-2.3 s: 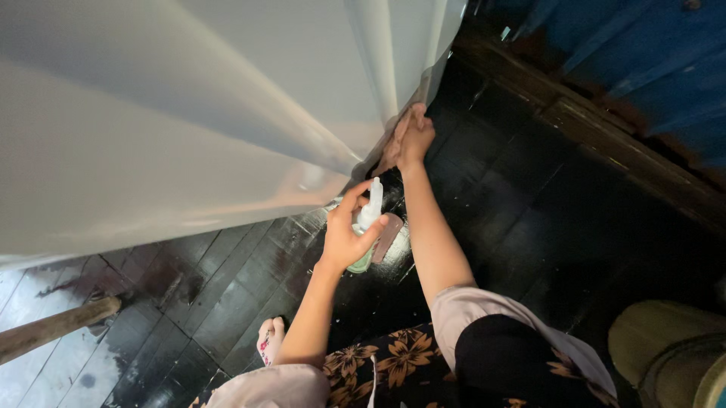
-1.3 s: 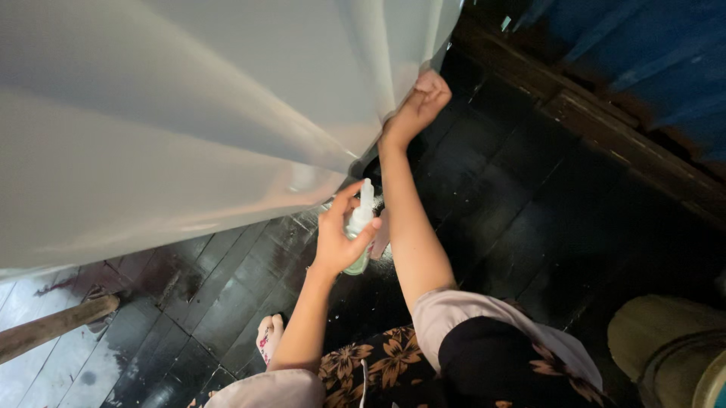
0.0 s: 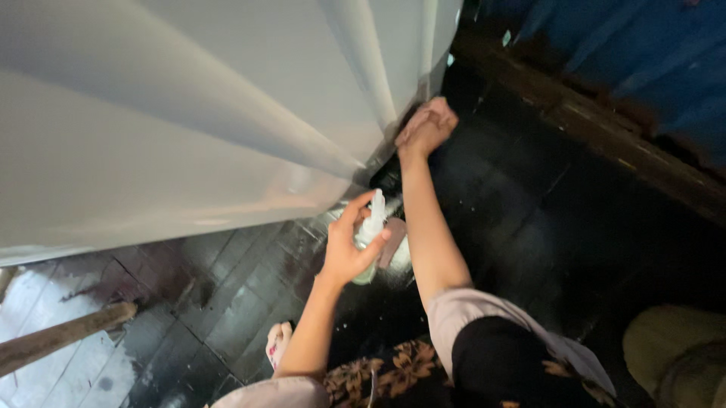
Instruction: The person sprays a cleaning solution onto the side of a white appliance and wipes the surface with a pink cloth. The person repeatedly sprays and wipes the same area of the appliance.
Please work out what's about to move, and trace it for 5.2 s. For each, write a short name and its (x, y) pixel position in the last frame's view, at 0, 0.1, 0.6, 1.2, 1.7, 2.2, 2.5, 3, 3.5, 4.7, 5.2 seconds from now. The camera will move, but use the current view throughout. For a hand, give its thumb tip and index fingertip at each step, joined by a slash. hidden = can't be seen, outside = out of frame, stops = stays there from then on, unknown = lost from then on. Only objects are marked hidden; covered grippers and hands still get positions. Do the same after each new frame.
clear spray bottle with green liquid: (369, 241) (368, 241) (394, 206) (430, 150) (386, 189) (351, 209) (337, 232) (342, 229) (321, 221) (317, 249) (317, 264)
pink cloth: (422, 117) (436, 94) (432, 69) (439, 9) (429, 44) (385, 19) outside outside outside outside outside
left hand: (386, 230)/(372, 191) (387, 231)/(373, 193) (415, 197)/(400, 152) (465, 111)/(428, 57) (410, 142)/(382, 117) (370, 161)/(322, 93) (357, 187)/(296, 86) (352, 171)/(300, 89) (322, 161)/(271, 75) (327, 196)/(273, 96) (323, 209)/(284, 123)
right hand: (432, 112)/(439, 106) (445, 87)/(453, 77) (449, 52)/(436, 47) (441, 1)/(429, 1) (426, 54)/(407, 44) (377, 17)/outside outside outside outside outside outside

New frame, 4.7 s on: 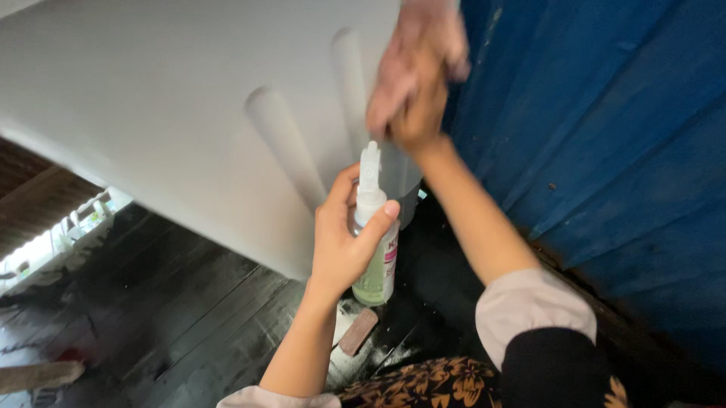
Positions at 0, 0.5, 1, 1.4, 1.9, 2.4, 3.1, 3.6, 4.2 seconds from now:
clear spray bottle with green liquid: (374, 238) (370, 249) (380, 254) (368, 270) (358, 271) (340, 290) (312, 295) (304, 296) (289, 283)
pink cloth: (408, 62) (414, 106) (429, 63) (424, 125) (399, 104) (404, 152) (355, 193) (364, 198) (373, 202)
left hand: (393, 204)/(375, 162) (388, 210)/(374, 175) (399, 221)/(384, 178) (379, 236)/(367, 197) (371, 237)/(359, 197) (348, 255)/(339, 213) (314, 263)/(306, 222) (305, 267)/(298, 226) (282, 249)/(279, 214)
right hand: (390, 95)/(409, 57) (399, 121)/(424, 93) (418, 43)/(441, 5) (402, 134)/(418, 101) (391, 110)/(424, 70) (380, 169)/(405, 132) (345, 208)/(332, 195) unknown

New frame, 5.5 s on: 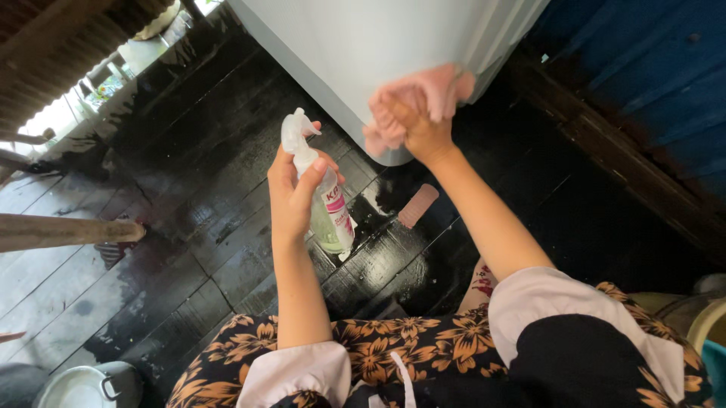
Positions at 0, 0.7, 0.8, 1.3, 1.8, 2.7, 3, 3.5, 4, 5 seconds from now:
clear spray bottle with green liquid: (323, 195) (345, 196) (350, 195) (365, 198) (366, 198) (372, 199) (372, 203) (387, 199) stops
pink cloth: (417, 100) (402, 142) (402, 143) (406, 159) (409, 160) (398, 164) (392, 171) (413, 134) (403, 159) (418, 149)
left hand: (324, 160)/(315, 127) (360, 168)/(350, 138) (363, 170)/(353, 140) (379, 179)/(370, 146) (381, 179)/(373, 149) (391, 182)/(385, 148) (393, 183)/(388, 150) (407, 184)/(402, 150) (413, 188)/(408, 155) (411, 191)/(404, 160)
right hand: (391, 116)/(385, 98) (397, 133)/(404, 118) (398, 137)/(405, 124) (407, 138)/(410, 130) (416, 138)/(414, 134) (405, 142)/(399, 139) (411, 143)/(401, 140) (432, 122)/(433, 116) (415, 148)/(414, 148) (429, 141)/(426, 135)

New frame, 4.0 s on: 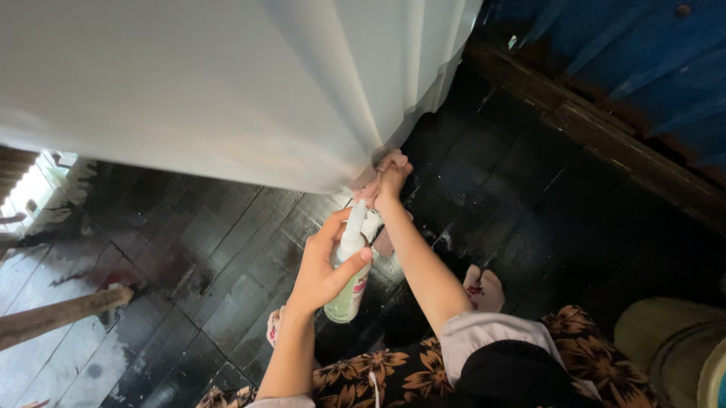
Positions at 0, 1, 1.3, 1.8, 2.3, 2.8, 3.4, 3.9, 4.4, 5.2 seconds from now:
clear spray bottle with green liquid: (348, 272) (345, 274) (349, 272) (348, 272) (348, 272) (339, 276) (327, 284) (328, 286) (326, 285) (331, 281)
pink cloth: (382, 173) (399, 154) (404, 135) (421, 122) (393, 158) (389, 171) (364, 193) (369, 196) (369, 188) (407, 125)
left hand: (370, 254)/(361, 212) (369, 256)/(359, 217) (371, 258)/(361, 217) (369, 257)/(360, 217) (368, 255)/(357, 213) (358, 259)/(346, 217) (345, 267)/(331, 222) (345, 267)/(330, 223) (344, 265)/(329, 221) (350, 265)/(338, 219)
right hand: (393, 160)/(392, 158) (409, 146)/(406, 137) (405, 134)/(409, 123) (437, 105)/(425, 96) (405, 147)/(398, 151) (390, 162)/(396, 147) (349, 201)/(352, 190) (355, 202)/(373, 186) (339, 198)/(360, 177) (383, 120)/(418, 97)

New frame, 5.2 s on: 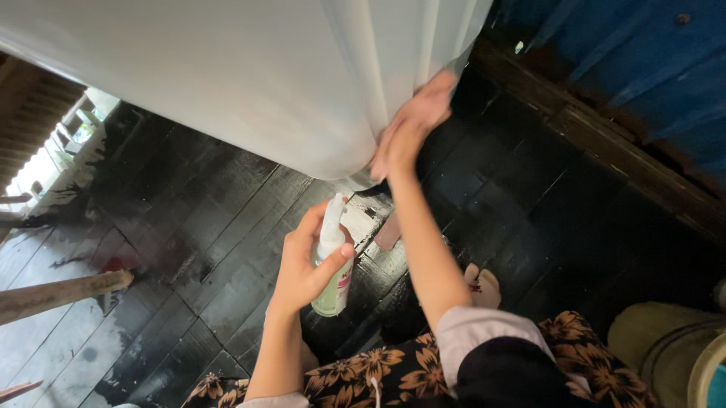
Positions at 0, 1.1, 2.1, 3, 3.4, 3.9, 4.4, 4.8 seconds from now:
clear spray bottle with green liquid: (332, 263) (337, 262) (288, 271) (258, 267) (251, 264) (259, 265) (260, 264) (263, 270)
pink cloth: (413, 117) (389, 131) (348, 19) (307, 93) (311, 180) (369, 79) (365, 70) (387, 120)
left hand: (352, 248)/(342, 202) (358, 248)/(349, 202) (301, 244)/(286, 192) (254, 246)/(241, 194) (246, 245)/(233, 193) (251, 246)/(238, 194) (257, 245)/(243, 193) (258, 250)/(248, 197)
right hand: (390, 111)/(426, 89) (392, 127)/(425, 102) (315, 57)/outside (245, 138)/(226, 107) (294, 181)/(278, 176) (334, 115)/(326, 78) (335, 111)/(372, 49) (347, 138)/(392, 90)

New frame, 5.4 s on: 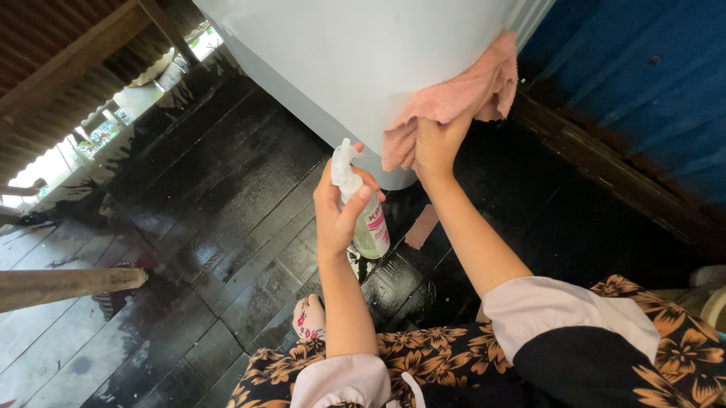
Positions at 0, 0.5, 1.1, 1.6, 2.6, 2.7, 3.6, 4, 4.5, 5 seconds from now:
clear spray bottle with green liquid: (361, 206) (355, 202) (321, 208) (317, 213) (322, 213) (320, 215) (319, 213) (339, 217) (404, 221) (398, 199)
pink cloth: (451, 96) (460, 86) (385, 147) (346, 151) (373, 164) (360, 164) (422, 142) (418, 177) (433, 127) (426, 146)
left hand: (371, 186)/(358, 146) (360, 179)/(346, 140) (313, 187)/(301, 151) (313, 195)/(299, 157) (321, 193)/(304, 158) (319, 196)/(303, 161) (315, 189)/(299, 154) (341, 189)/(327, 158) (428, 200)/(407, 165) (425, 152)/(407, 137)
right hand: (423, 105)/(453, 81) (427, 87)/(468, 60) (379, 148)/(366, 140) (354, 166)/(346, 148) (391, 185)/(383, 170) (383, 186)/(377, 167) (410, 154)/(402, 145) (417, 175)/(411, 165) (416, 147)/(429, 128) (423, 157)/(426, 129)

